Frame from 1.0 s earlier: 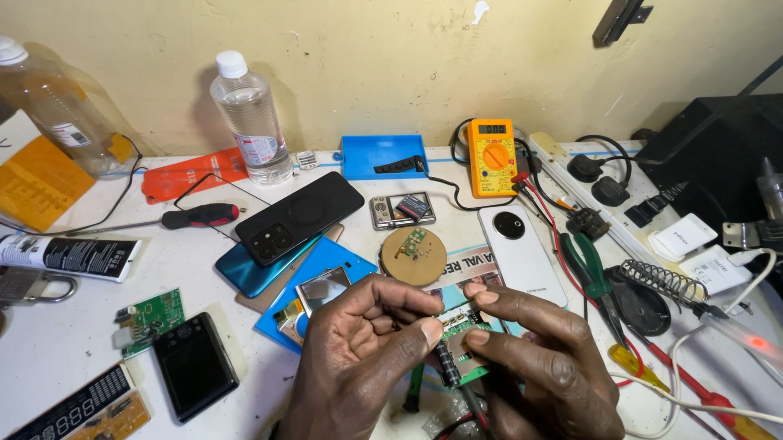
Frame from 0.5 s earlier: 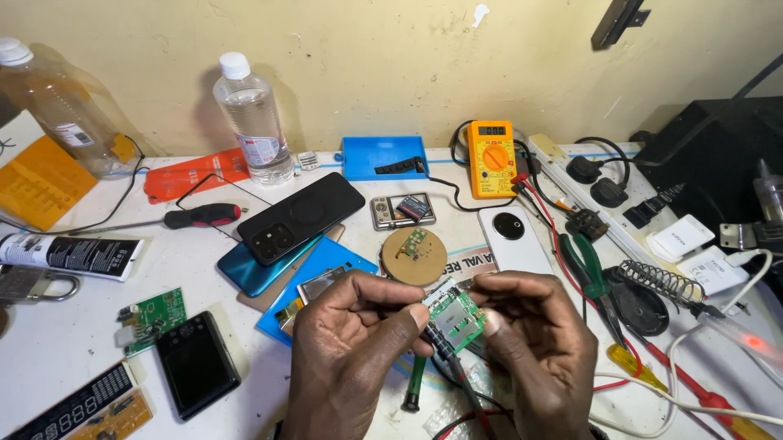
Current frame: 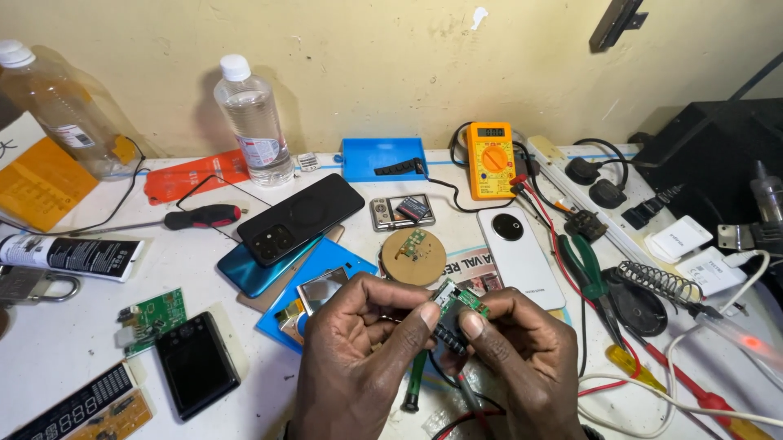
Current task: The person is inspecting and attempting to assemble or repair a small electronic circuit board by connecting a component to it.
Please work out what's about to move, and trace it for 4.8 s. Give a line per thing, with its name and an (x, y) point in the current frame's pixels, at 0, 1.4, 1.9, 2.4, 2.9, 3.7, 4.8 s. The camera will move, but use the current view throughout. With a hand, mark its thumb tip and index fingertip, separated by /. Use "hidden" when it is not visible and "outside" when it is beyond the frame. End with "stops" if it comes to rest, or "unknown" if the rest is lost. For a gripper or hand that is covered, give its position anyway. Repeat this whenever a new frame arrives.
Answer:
left hand: (433, 309)/(427, 302) (427, 306)/(434, 273) (430, 307)/(438, 295) (431, 313)/(439, 294) (439, 326)/(459, 285) (439, 327)/(424, 293) (445, 358)/(436, 315)
right hand: (466, 318)/(464, 332) (457, 325)/(460, 319) (463, 325)/(465, 317) (462, 327)/(464, 316) (478, 325)/(475, 328) (465, 335)/(492, 319) (479, 383)/(486, 350)

